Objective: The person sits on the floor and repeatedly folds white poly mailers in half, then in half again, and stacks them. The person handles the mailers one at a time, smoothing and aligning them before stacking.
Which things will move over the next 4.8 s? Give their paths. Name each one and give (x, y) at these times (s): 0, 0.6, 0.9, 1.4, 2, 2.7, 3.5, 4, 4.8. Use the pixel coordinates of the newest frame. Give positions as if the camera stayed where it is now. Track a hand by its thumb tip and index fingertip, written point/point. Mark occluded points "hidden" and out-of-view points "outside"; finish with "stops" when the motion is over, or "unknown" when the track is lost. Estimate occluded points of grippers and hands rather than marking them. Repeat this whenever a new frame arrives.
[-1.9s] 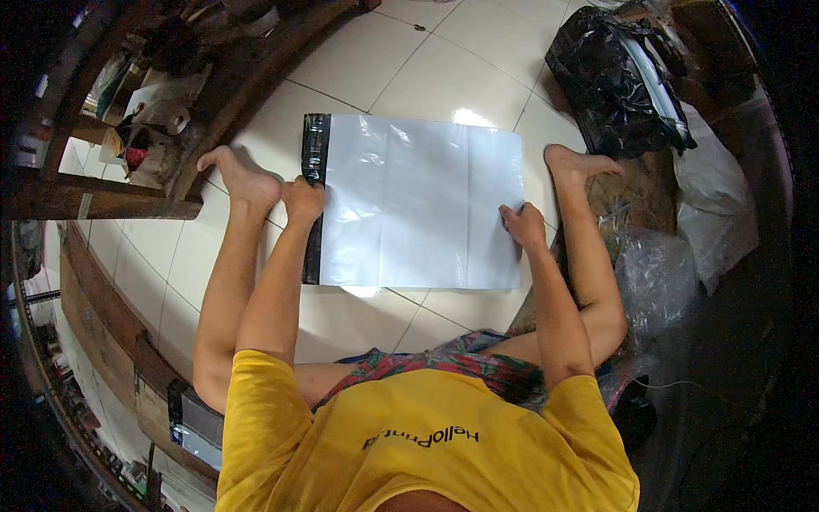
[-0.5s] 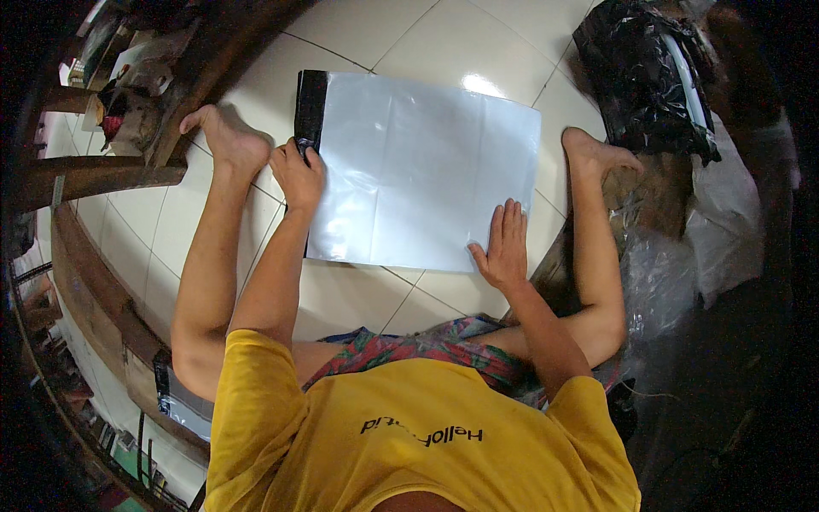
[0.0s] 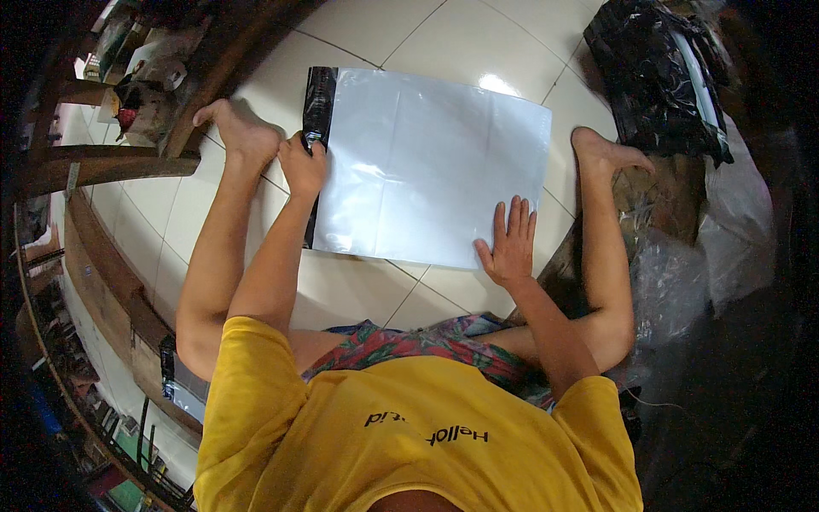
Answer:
left hand: (315, 144)/(303, 134) (502, 250)/(510, 221) (477, 243)/(473, 217) (361, 217)/(359, 188) (362, 232)/(361, 202) (459, 228)/(444, 188) (372, 205)/(351, 170) (365, 210)/(347, 175) (413, 112)/(393, 77)

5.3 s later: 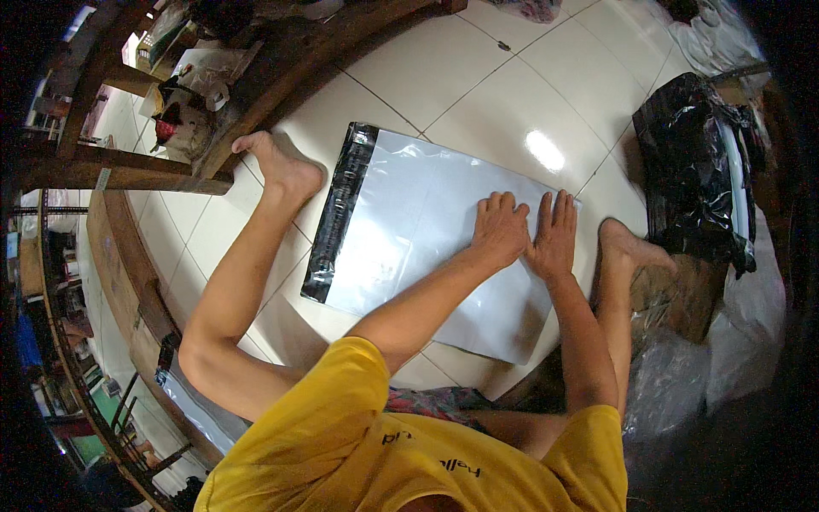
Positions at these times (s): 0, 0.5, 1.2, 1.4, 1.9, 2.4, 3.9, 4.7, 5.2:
left hand: (519, 222)/(519, 207) (392, 172)/(387, 153) (345, 219)/(324, 209) (350, 214)/(330, 206) (344, 204)/(332, 196) (320, 193)/(314, 182) (265, 134)/(284, 133) (349, 210)/(339, 204) (353, 189)/(340, 179)
right hand: (520, 226)/(551, 193) (521, 227)/(552, 194) (550, 267)/(555, 274) (554, 261)/(560, 266) (542, 264)/(560, 261) (538, 266)/(553, 254) (537, 268)/(543, 261) (548, 269)/(549, 266) (542, 271)/(541, 267)

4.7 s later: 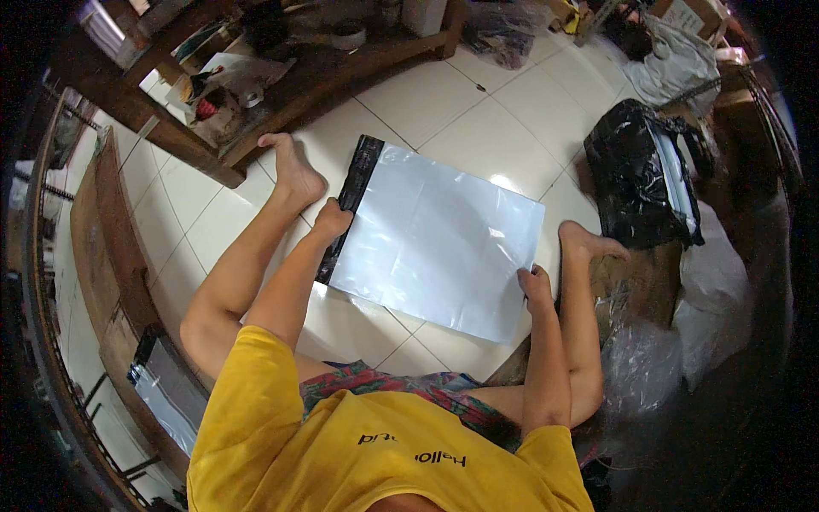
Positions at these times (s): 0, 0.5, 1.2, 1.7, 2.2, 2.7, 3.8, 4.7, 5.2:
stack of white poly mailers with black flaps: (433, 239) (434, 240) (419, 240) (400, 222) (396, 219) (404, 223) (418, 177) (370, 163) (374, 214)
left hand: (347, 214)/(336, 210) (351, 197)/(339, 190) (352, 192)/(346, 183) (354, 194)/(349, 186) (355, 197)/(353, 194) (358, 187)/(350, 187) (421, 222)/(418, 243) (351, 227)/(337, 228) (330, 249)/(309, 238)
right hand: (517, 269)/(517, 268) (512, 271)/(511, 270) (510, 301)/(515, 299) (424, 240)/(450, 244) (383, 169)/(355, 147) (369, 185)/(351, 184) (427, 122)/(431, 124) (442, 134)/(436, 130) (422, 174)/(413, 164)

